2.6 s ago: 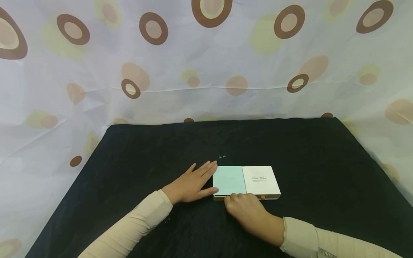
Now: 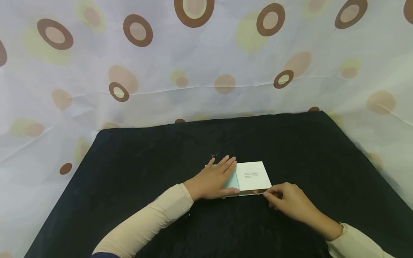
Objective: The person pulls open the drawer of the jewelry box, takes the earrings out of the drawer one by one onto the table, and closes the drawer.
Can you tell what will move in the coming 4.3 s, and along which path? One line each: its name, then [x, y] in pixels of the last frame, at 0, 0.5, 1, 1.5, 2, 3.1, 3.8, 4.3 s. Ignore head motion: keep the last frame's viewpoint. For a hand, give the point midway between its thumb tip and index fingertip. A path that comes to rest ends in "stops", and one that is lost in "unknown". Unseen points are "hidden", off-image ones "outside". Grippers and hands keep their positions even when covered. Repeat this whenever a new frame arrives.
right hand: [266, 194] [259, 197] [256, 195] [254, 195] [254, 196] [255, 200] [257, 205] [259, 211]

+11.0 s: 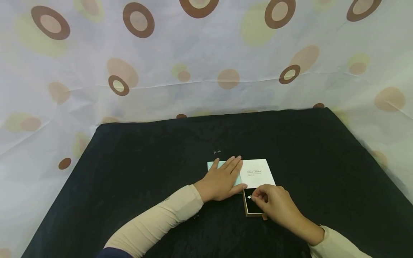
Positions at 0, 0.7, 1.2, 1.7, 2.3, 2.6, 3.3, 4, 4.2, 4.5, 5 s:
silver star earring: [249, 196] [249, 197] [249, 197] [250, 197] [250, 198] [251, 199] [252, 180] [246, 150] [243, 144] [242, 142] [238, 150]
right hand: [255, 196] [254, 195] [254, 195] [254, 196] [254, 197] [255, 198] [256, 180] [252, 151] [249, 144] [247, 142] [243, 149]

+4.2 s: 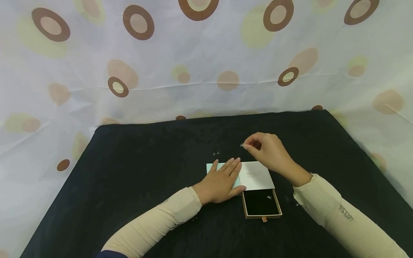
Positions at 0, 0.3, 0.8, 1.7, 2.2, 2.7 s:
silver star earring: [242, 145] [242, 144] [237, 152] stops
right hand: [248, 146] [247, 144] [242, 151] stops

